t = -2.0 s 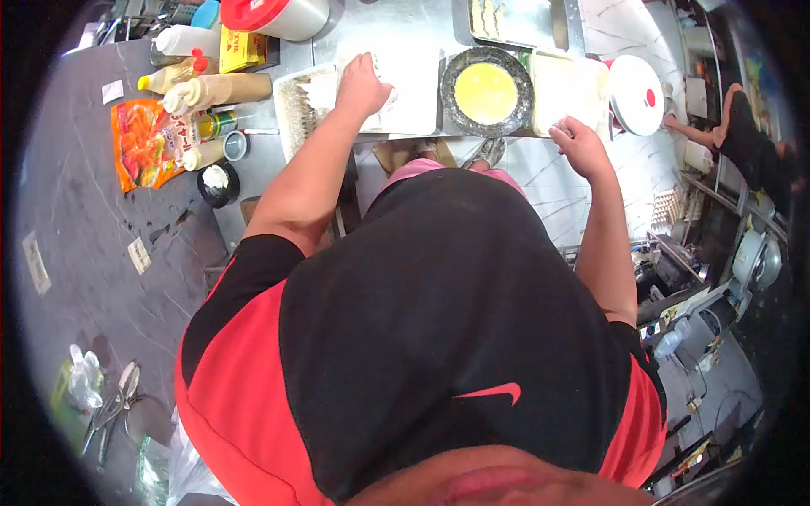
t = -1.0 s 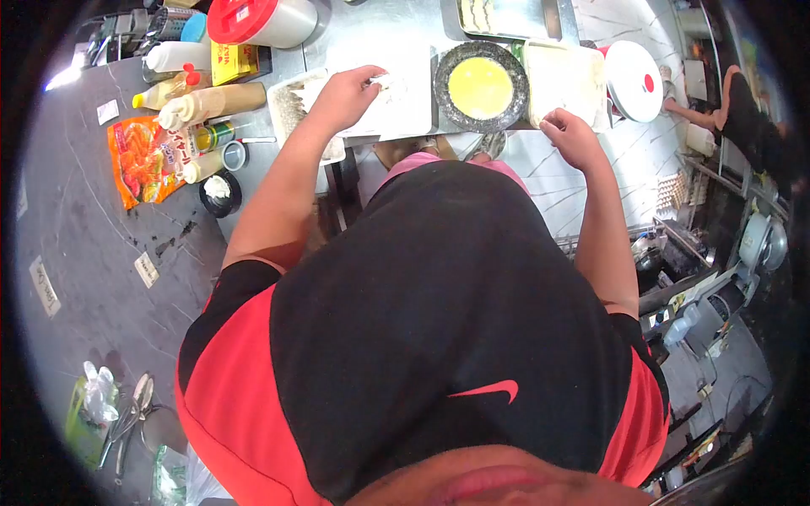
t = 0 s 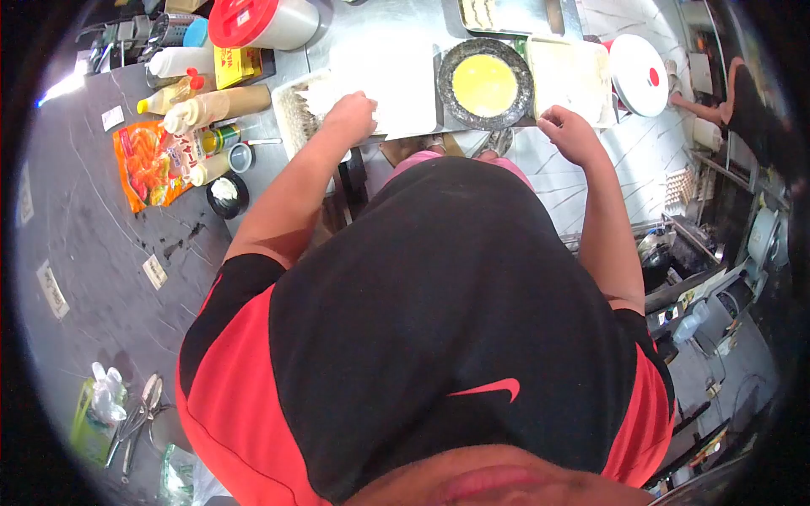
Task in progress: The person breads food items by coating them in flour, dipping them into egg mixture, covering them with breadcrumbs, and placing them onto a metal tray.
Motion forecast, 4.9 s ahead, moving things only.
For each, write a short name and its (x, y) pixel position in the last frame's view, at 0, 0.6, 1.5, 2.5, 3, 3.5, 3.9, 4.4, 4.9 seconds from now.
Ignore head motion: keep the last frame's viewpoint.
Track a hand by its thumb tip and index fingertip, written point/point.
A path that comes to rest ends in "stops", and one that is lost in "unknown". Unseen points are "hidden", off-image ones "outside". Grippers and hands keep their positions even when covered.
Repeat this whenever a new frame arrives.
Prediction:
pair of coated shrimp: (381, 114) (380, 107) (379, 102) (383, 94) (400, 87) (498, 86) (486, 89) (498, 86) (513, 92)
left hand: (369, 119)/(367, 115) (369, 113)/(371, 103) (361, 100)/(371, 94) (367, 92)/(375, 84) (384, 91)/(394, 82) (479, 82)/(484, 75) (471, 83)/(469, 82) (476, 84)/(478, 80) (500, 94)/(499, 83)
right hand: (541, 123)/(544, 123) (540, 119)/(543, 121) (539, 116)/(543, 117) (541, 116)/(544, 117) (544, 116)/(548, 117) (555, 126)/(559, 126) (562, 128)/(564, 126) stops

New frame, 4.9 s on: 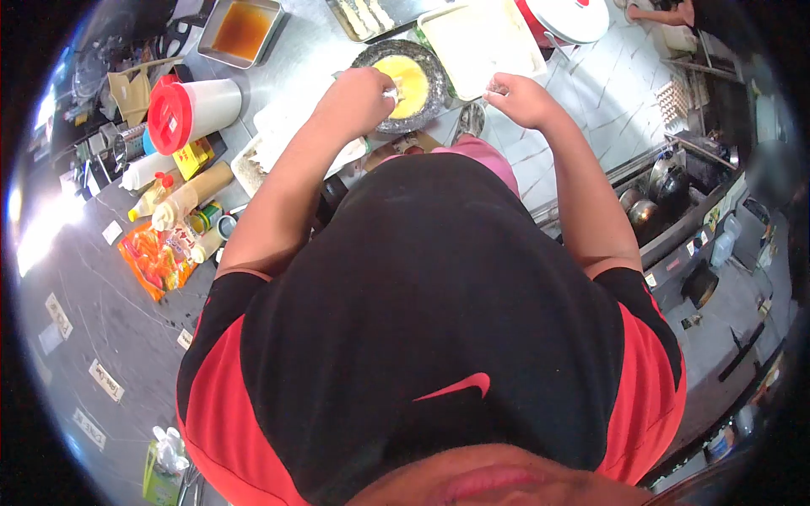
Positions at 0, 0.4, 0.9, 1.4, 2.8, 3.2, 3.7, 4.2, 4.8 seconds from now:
pair of coated shrimp: (401, 90) (400, 93) (389, 93) (297, 131) (309, 149) (311, 133) stops
left hand: (386, 99)/(387, 87) (389, 99)/(391, 87) (378, 105)/(378, 90) (289, 144)/(290, 129) (298, 165)/(300, 159) (307, 137)/(302, 121) (294, 134)/(291, 118) (318, 146)/(309, 118) (322, 142)/(318, 125)
right hand: (486, 96)/(492, 92) (485, 97)/(493, 94) (482, 92)/(488, 88) (461, 91)/(469, 88) (450, 103)/(459, 100) (449, 107)/(458, 103) (454, 109)/(462, 104) (450, 107)/(459, 104) (446, 109)/(456, 106)

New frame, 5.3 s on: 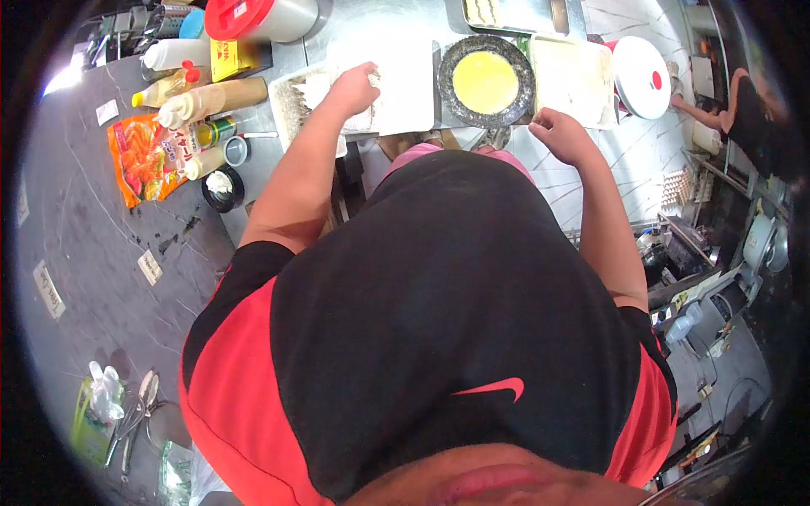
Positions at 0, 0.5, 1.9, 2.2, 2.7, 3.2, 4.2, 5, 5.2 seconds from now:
pair of coated shrimp: (376, 83) (391, 83) (382, 97) (381, 93) (388, 94) (382, 101) (376, 103) (375, 100) (378, 93)
left hand: (376, 90)/(375, 70) (394, 95)/(386, 65) (389, 85)/(402, 89) (376, 92)/(379, 77) (376, 105)/(393, 87) (380, 106)/(381, 93) (369, 109)/(369, 98) (368, 108)/(367, 99) (371, 102)/(368, 91)

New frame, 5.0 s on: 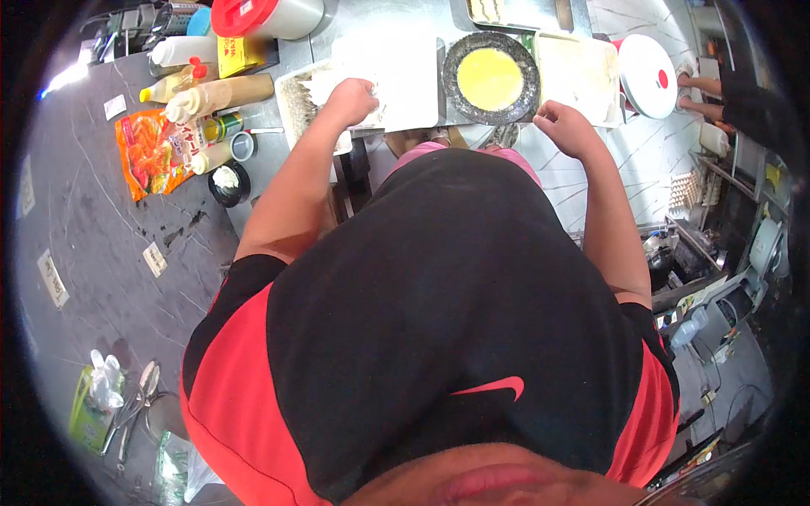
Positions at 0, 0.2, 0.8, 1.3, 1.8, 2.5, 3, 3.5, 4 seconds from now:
pair of coated shrimp: (380, 96) (383, 89) (388, 83) (388, 83) (395, 82) (509, 80) (496, 79) (502, 79) (507, 86)
left hand: (373, 104)/(372, 95) (375, 98)/(373, 87) (370, 92)/(371, 81) (368, 96)/(369, 85) (375, 86)/(374, 75) (492, 84)/(488, 69) (482, 84)/(478, 72) (492, 84)/(480, 70) (498, 88)/(482, 74)
right hand: (536, 120)/(541, 120) (537, 120)/(543, 119) (539, 120)/(544, 119) (540, 123)/(546, 123) (548, 119)/(552, 118) (588, 107)/(587, 104) (567, 106)/(558, 102) (560, 94)/(557, 60) (555, 95)/(548, 76)

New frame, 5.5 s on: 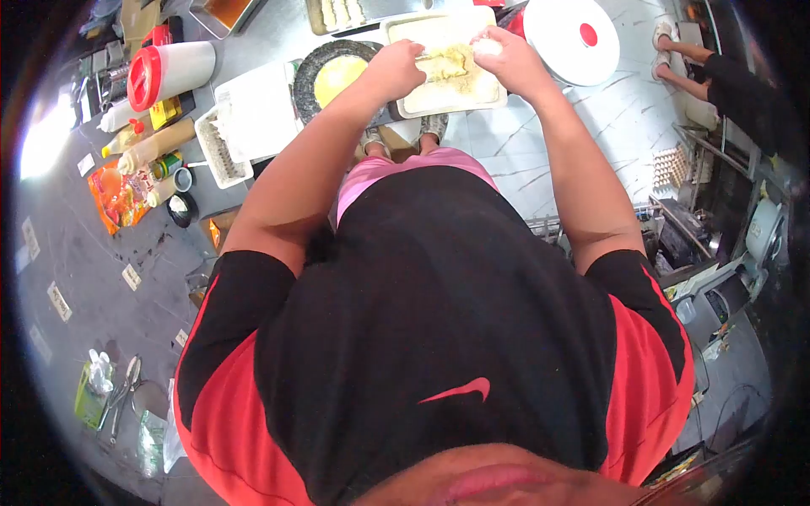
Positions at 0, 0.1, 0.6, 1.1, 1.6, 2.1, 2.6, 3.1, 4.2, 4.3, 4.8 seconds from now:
pair of coated shrimp: (442, 65) (439, 64) (426, 65) (409, 61) hidden hidden hidden (439, 67) (418, 64) (418, 71) (434, 59)
left hand: (419, 71)/(419, 50) (415, 72)/(414, 50) (403, 67)/(406, 48) (382, 66)/(383, 43) (360, 84)/(353, 60) (352, 94)/(344, 74) (347, 97)/(340, 76) (347, 96)/(340, 75) (336, 102)/(338, 84) stops
right hand: (475, 56)/(477, 44) (473, 57)/(473, 46) (434, 56)/(433, 45) (425, 86)/(423, 51) (430, 87)/(429, 67) (429, 76)/(431, 42) (429, 79)/(423, 70) (433, 81)/(449, 58) (422, 92)/(420, 56) (422, 90)/(417, 61) (435, 75)/(442, 49)

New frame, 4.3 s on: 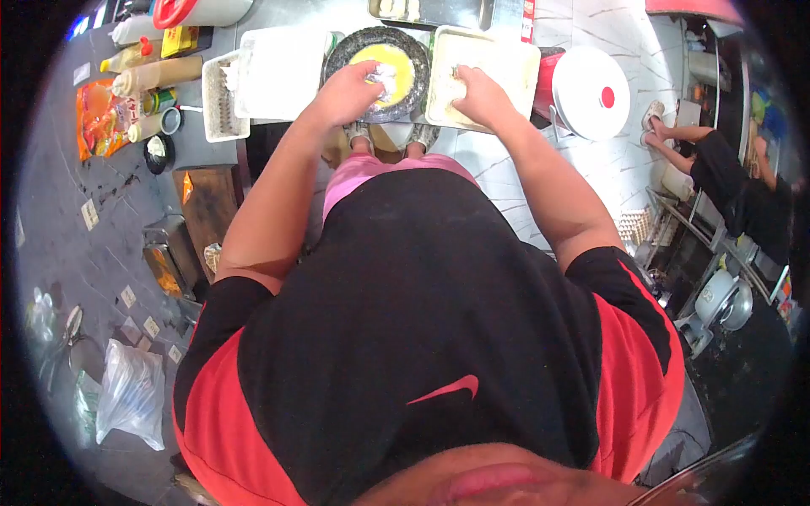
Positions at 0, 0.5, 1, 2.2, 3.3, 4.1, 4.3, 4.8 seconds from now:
pair of coated shrimp: (456, 83) (476, 78) (476, 92) (476, 71) outside outside outside outside
left hand: (374, 85)/(379, 68) (377, 86)/(380, 69) (380, 87)/(389, 70) (378, 91)/(383, 75) (336, 96)/(347, 80) (279, 75)/(297, 60) (263, 77)/(283, 61) (252, 73)/(273, 58)
right hand: (454, 102)/(458, 74) (472, 92)/(485, 71) (467, 88)/(457, 83) (483, 60)/(487, 60) (435, 2)/(449, 5) outside outside outside

